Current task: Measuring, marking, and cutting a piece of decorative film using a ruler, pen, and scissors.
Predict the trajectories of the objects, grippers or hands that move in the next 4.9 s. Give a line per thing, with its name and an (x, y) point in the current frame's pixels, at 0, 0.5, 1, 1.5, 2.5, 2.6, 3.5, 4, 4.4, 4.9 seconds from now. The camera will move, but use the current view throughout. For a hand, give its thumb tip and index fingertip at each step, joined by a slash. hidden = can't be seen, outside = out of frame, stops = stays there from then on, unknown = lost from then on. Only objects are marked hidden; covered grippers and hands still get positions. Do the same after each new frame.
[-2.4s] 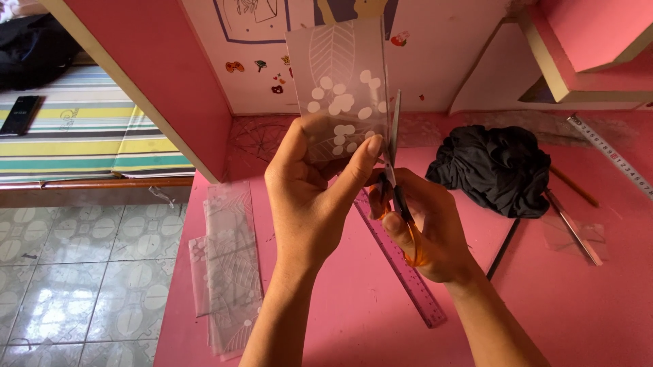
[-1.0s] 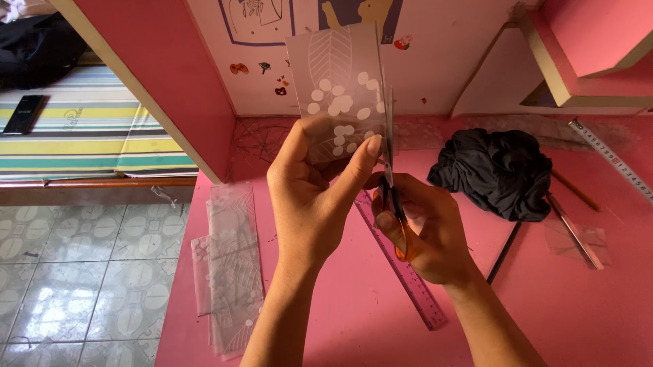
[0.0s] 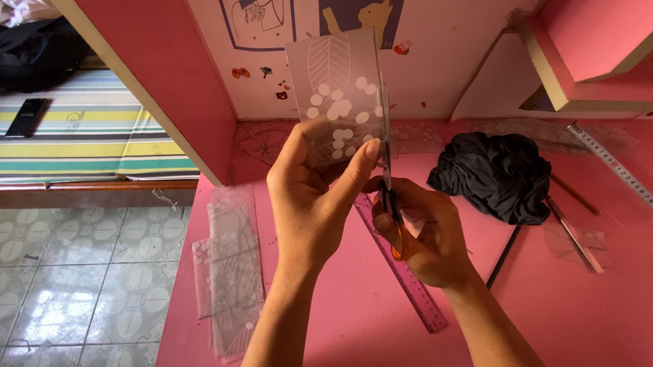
leaf-patterned translucent film piece: (336, 100) (335, 100) (335, 100) (334, 100) (325, 121) (330, 125) (339, 135) stops
left hand: (374, 151)/(350, 136) (373, 149)/(350, 137) (373, 149)/(350, 137) (373, 149)/(351, 139) (349, 141)/(338, 166) (352, 143)/(330, 174) (364, 148)/(355, 171) (363, 148)/(350, 172) (361, 147)/(345, 174) (360, 147)/(341, 178)
right hand: (376, 214)/(363, 196) (375, 214)/(362, 195) (374, 212)/(363, 195) (376, 214)/(366, 195) (374, 230)/(359, 209) (377, 230)/(358, 205) (378, 226)/(369, 214) (378, 226)/(363, 203) stops

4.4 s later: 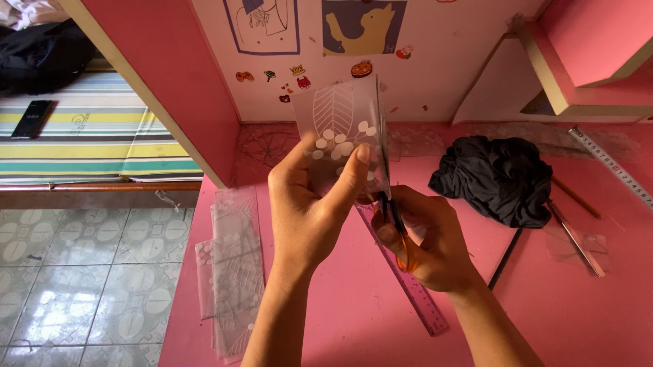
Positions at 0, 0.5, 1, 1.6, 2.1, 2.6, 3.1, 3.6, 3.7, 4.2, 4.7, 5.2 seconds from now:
leaf-patterned translucent film piece: (340, 138) (339, 137) (337, 137) (337, 136) (336, 137) (334, 137) (334, 137) (327, 156) (330, 159) (343, 170) stops
orange-handled scissors: (390, 199) (388, 198) (387, 198) (385, 197) (384, 197) (384, 196) (383, 197) (375, 209) (373, 212) (384, 206) stops
left hand: (364, 150)/(347, 176) (362, 150)/(344, 180) (362, 148)/(354, 170) (362, 148)/(354, 168) (360, 147)/(338, 180) (360, 149)/(347, 174) (358, 148)/(345, 174) (326, 140)/(279, 185) (334, 141)/(317, 181) (353, 151)/(317, 191) (354, 152)/(329, 190) (355, 151)/(311, 192)
right hand: (378, 226)/(363, 205) (377, 225)/(362, 205) (373, 222)/(361, 204) (373, 223)/(361, 201) (374, 223)/(360, 201) (376, 221)/(360, 201) (375, 221)/(360, 200) (370, 236)/(356, 216) (367, 234)/(366, 234) (374, 232)/(375, 234) (370, 228)/(364, 218) (372, 231)/(368, 223)

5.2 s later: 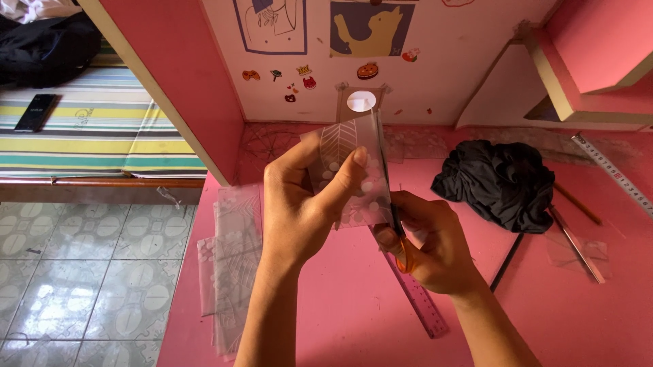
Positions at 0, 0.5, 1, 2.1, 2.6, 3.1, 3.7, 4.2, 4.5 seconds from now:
leaf-patterned translucent film piece: (352, 170) (351, 169) (351, 169) (351, 168) (364, 175) (344, 271) (343, 327) (333, 344) (335, 339)
orange-handled scissors: (392, 205) (391, 204) (391, 204) (392, 202) (415, 186) (421, 185) (410, 191) stops
pink transparent ruler: (395, 259) (395, 259) (395, 259) (395, 259) (395, 259) (395, 259) outside (359, 344) (359, 340)
left hand: (363, 151)/(317, 191) (362, 151)/(345, 184) (362, 151)/(321, 189) (360, 149)/(336, 186) (380, 177)/(364, 179) (333, 261)/(345, 250) outside/(344, 346) (341, 362)/(344, 344) (344, 354)/(351, 337)
right hand: (376, 232)/(372, 224) (375, 231)/(377, 232) (378, 231)/(368, 222) (375, 221)/(380, 236) (401, 205)/(422, 185) (433, 206)/(429, 194) outside outside/(366, 364) outside

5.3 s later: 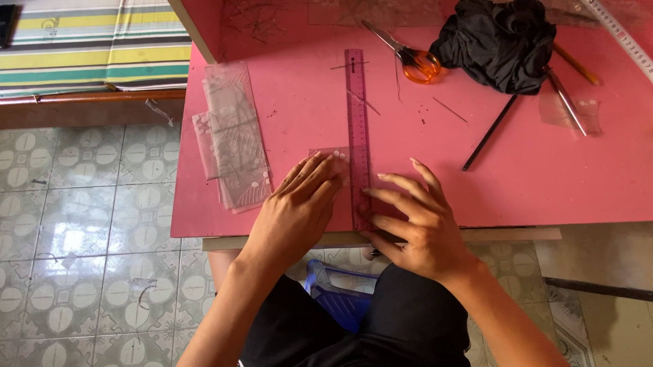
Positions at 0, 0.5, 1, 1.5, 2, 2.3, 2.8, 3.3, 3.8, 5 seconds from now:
left hand: (337, 191)/(344, 180) (343, 182)/(346, 164) (336, 176)/(344, 160) (340, 176)/(344, 161) (340, 174)/(343, 161) (339, 176)/(343, 162) (340, 177)/(343, 158) (340, 177)/(344, 161) (337, 176)/(340, 164) (350, 177)/(359, 157)

